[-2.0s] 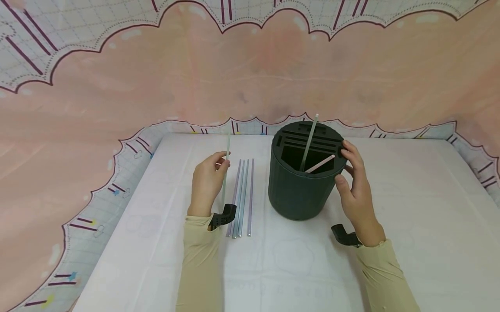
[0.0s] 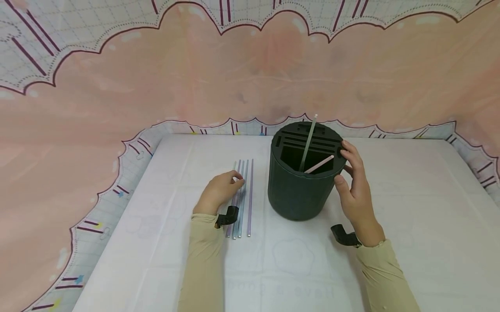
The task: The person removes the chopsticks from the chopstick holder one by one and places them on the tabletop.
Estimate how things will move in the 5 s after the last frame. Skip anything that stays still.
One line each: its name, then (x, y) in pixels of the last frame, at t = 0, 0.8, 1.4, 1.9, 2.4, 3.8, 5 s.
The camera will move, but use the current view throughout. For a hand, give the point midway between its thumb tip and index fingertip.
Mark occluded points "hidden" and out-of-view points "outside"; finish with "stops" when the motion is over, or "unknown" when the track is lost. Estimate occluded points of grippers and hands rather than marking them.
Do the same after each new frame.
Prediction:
pink chopstick: (317, 166) (317, 166) (317, 166) (309, 161) (296, 161) (193, 159) (218, 183)
left hand: (238, 180) (268, 159) (305, 174) (303, 172) (293, 164) (180, 141) (212, 173)

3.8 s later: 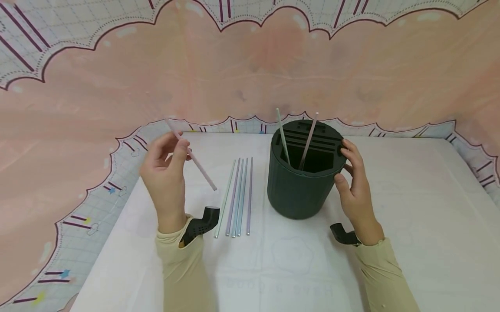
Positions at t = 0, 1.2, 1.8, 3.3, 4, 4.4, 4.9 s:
pink chopstick: (191, 156) (217, 181) (218, 188) (217, 194) stops
green chopstick: (286, 152) (286, 152) (286, 152) (286, 152) (286, 155) (292, 160) (286, 157)
left hand: (179, 138) (212, 171) (215, 178) (264, 151) (287, 162) (290, 170) (287, 166)

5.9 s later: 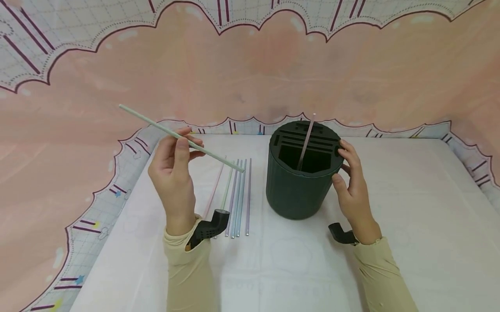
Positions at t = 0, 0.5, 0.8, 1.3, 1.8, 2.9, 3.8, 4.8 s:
green chopstick: (182, 139) (191, 148) (190, 164) (195, 179) (201, 182) hidden (199, 190) (199, 190)
pink chopstick: (303, 153) (303, 153) (303, 153) (303, 153) (303, 153) (303, 153) (303, 153) (310, 168)
left hand: (185, 134) (187, 138) (186, 147) (190, 165) (196, 175) (217, 164) (277, 152) (305, 173)

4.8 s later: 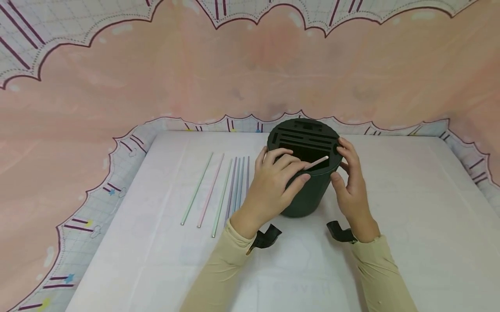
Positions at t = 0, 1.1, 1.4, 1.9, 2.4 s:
pink chopstick: (309, 166) (253, 150) (205, 143) (244, 155) (254, 178)
left hand: (305, 170) (254, 149) (206, 137) (239, 141) (251, 160)

